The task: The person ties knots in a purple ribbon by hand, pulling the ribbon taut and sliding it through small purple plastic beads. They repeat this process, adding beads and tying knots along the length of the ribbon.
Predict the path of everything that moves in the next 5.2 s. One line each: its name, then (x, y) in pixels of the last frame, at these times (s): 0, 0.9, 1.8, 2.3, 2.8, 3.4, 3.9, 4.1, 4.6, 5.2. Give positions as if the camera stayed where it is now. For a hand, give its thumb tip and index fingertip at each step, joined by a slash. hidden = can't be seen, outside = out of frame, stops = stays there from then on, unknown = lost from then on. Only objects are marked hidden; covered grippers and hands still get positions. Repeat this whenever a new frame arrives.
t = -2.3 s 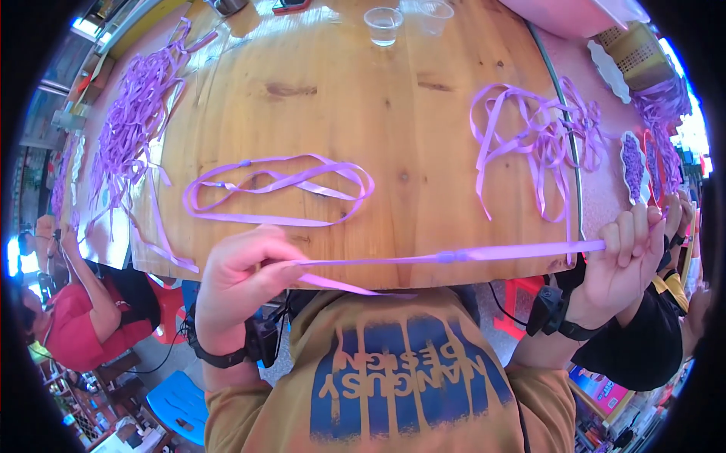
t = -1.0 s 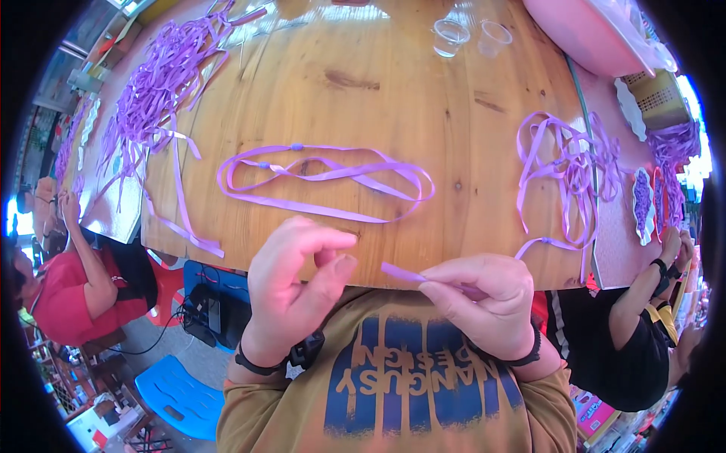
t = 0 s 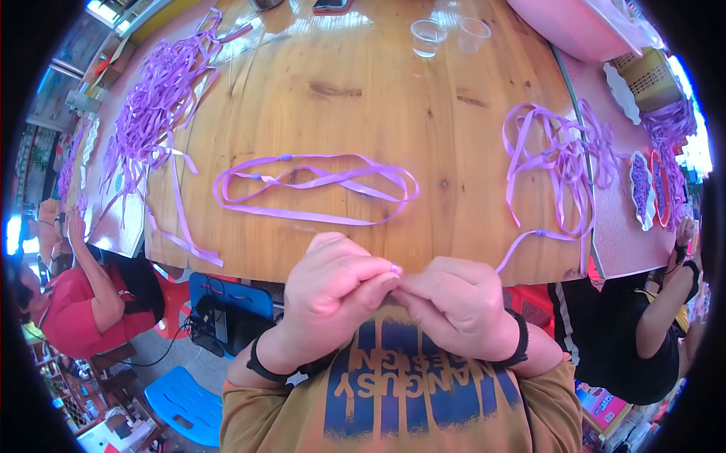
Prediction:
purple ribbon with beads: (482, 277) (508, 264) (502, 261) (502, 259) (511, 254) (505, 263) (501, 263) (502, 268) (457, 284) (483, 286)
left hand: (395, 281)/(386, 280) (420, 296)/(418, 296) (430, 297)/(432, 291) (428, 302)/(426, 288) (432, 295)/(439, 282) (418, 288)/(425, 282) (404, 288)/(411, 281) (414, 299)/(422, 289) (278, 269)/(283, 261) (426, 285)/(437, 246)
right hand: (401, 296)/(402, 287) (438, 303)/(436, 293) (446, 300)/(444, 295) (445, 295)/(444, 288) (457, 288)/(461, 283) (445, 296)/(454, 290) (448, 300)/(453, 299) (441, 303)/(445, 303) (468, 298)/(468, 274) (513, 287)/(511, 263)

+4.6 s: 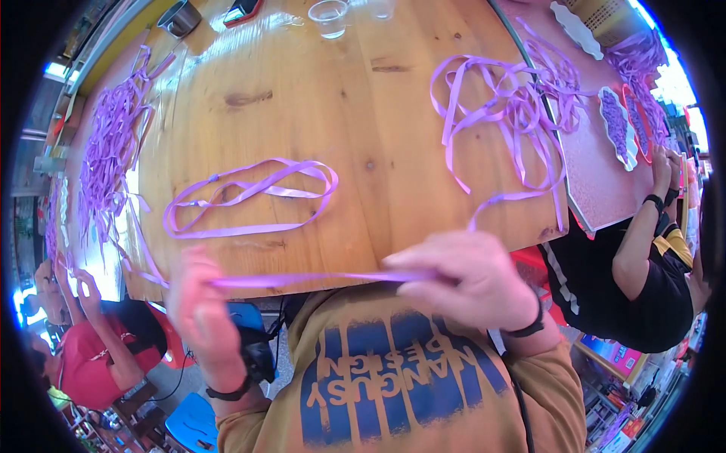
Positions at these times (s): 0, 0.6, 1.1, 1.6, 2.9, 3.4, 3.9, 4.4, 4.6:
purple ribbon with beads: (391, 276) (415, 276) (379, 265) (288, 270) (371, 270) (371, 267) (368, 257) (358, 254) (365, 253)
left hand: (213, 291)/(219, 282) (350, 284)/(349, 242) (266, 279)/(265, 282) (116, 310)/(124, 307) (322, 274)/(330, 248) (366, 288)/(367, 273) (366, 286)/(372, 276) (365, 287)/(381, 279) (375, 281)/(377, 260)
right hand: (408, 289)/(400, 264) (453, 273)/(450, 242) (520, 228)/(525, 214) (632, 168)/(629, 161) (441, 272)/(426, 250) (406, 271)/(392, 263) (401, 276)/(386, 273) (400, 270)/(391, 273) (402, 268)/(392, 271)

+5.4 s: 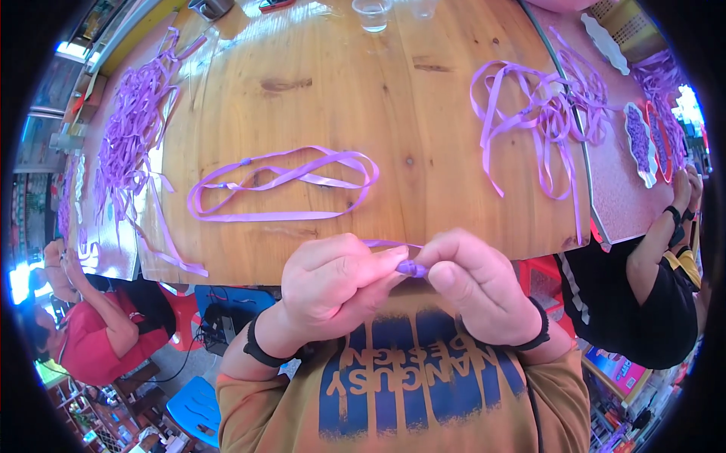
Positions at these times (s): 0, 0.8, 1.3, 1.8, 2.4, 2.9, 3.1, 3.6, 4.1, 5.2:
purple ribbon with beads: (395, 246) (390, 246) (395, 246) (396, 246) (396, 249) (415, 260) (391, 247) (304, 200) (292, 193) (292, 193)
left hand: (398, 272)/(401, 256) (406, 298)/(413, 280) (407, 300)/(413, 284) (409, 296)/(416, 277) (397, 306)/(421, 288) (371, 281)/(377, 251) (236, 231)/(248, 200) (179, 215)/(182, 196) (329, 243)/(327, 236) (213, 260)/(212, 259)
right hand: (438, 269)/(420, 265) (426, 297)/(423, 290) (424, 301)/(422, 290) (425, 300)/(425, 287) (421, 309)/(429, 294) (462, 281)/(447, 264) (565, 233)/(547, 191) (467, 201)/(453, 159) (484, 254)/(475, 253) (509, 206)/(503, 187)

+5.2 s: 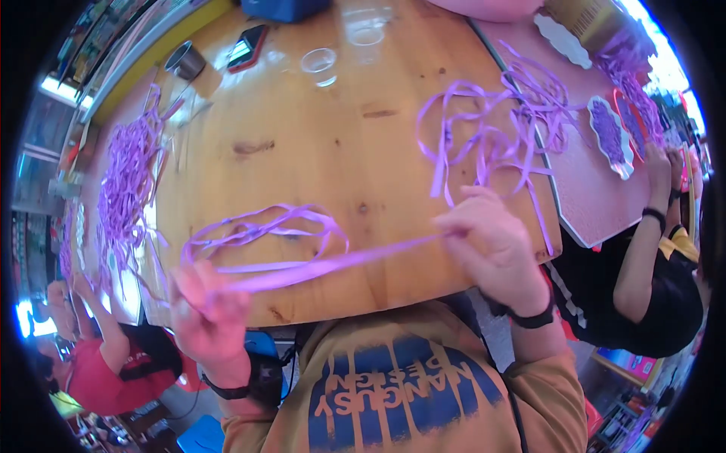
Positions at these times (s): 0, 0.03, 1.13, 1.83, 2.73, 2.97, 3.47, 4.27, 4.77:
purple ribbon with beads: (380, 251) (375, 244) (240, 316) (374, 321) (344, 324) (345, 320) (392, 287) (384, 285) (391, 265)
left hand: (200, 308)/(200, 307) (186, 305)/(188, 304) (140, 278)/(128, 258) (377, 372)/(398, 337) (315, 335)/(319, 331) (302, 336)/(304, 333) (320, 340)/(321, 339) (323, 317)/(328, 315) (338, 326)/(338, 321)
right hand: (453, 238)/(442, 223) (457, 233)/(447, 216) (631, 315)/(624, 274) (414, 333)/(401, 333) (371, 326)/(352, 301) (371, 314)/(356, 285) (347, 336)/(335, 324) (348, 322)/(342, 314) (357, 310)/(344, 302)

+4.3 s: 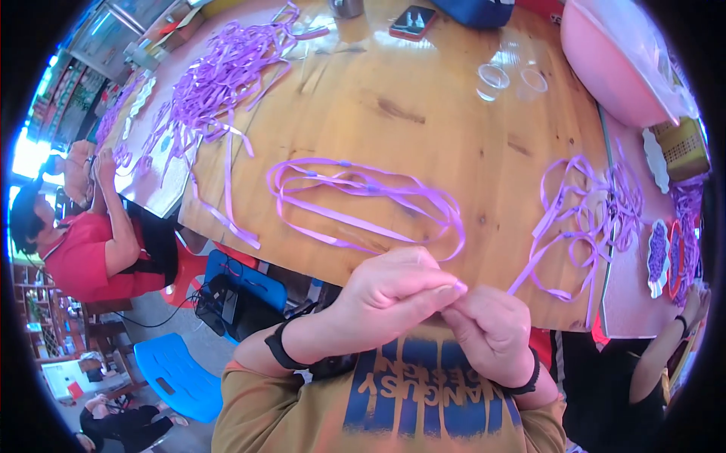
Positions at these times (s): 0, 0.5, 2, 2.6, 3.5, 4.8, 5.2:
purple ribbon with beads: (510, 291) (521, 277) (520, 280) (524, 313) (520, 355) (593, 280) (592, 271)
left hand: (449, 299)/(450, 298) (450, 312)/(449, 308) (477, 306)/(485, 298) (452, 332)/(458, 330) (438, 373)/(465, 361) (382, 235)/(381, 238) (307, 203)/(306, 203)
right hand: (450, 312)/(453, 303) (467, 304)/(469, 292) (491, 301)/(498, 297) (474, 335)/(485, 330) (454, 376)/(461, 373) (680, 281)/(677, 272) (698, 287)/(695, 276)

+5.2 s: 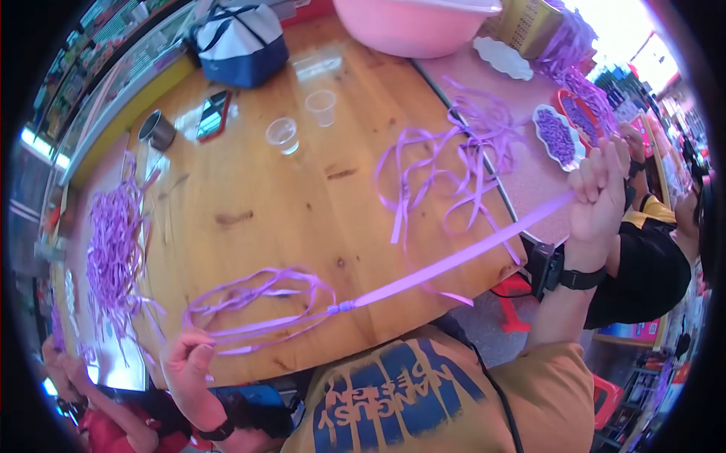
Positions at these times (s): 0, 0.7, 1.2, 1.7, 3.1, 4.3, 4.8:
purple ribbon with beads: (425, 275) (360, 310) (341, 309) (355, 306) (362, 303) (374, 297) (369, 304)
left hand: (207, 345)/(208, 343) (342, 368)/(339, 361) (290, 361)/(293, 354) (311, 361)/(302, 350) (322, 351)/(324, 347) (329, 348)/(327, 341) (313, 353)/(312, 341)
right hand: (613, 147)/(601, 140) (374, 331)/(348, 301) (321, 353)/(307, 347) (327, 354)/(321, 350) (342, 346)/(325, 344) (348, 339)/(342, 339) (346, 349)/(339, 345)

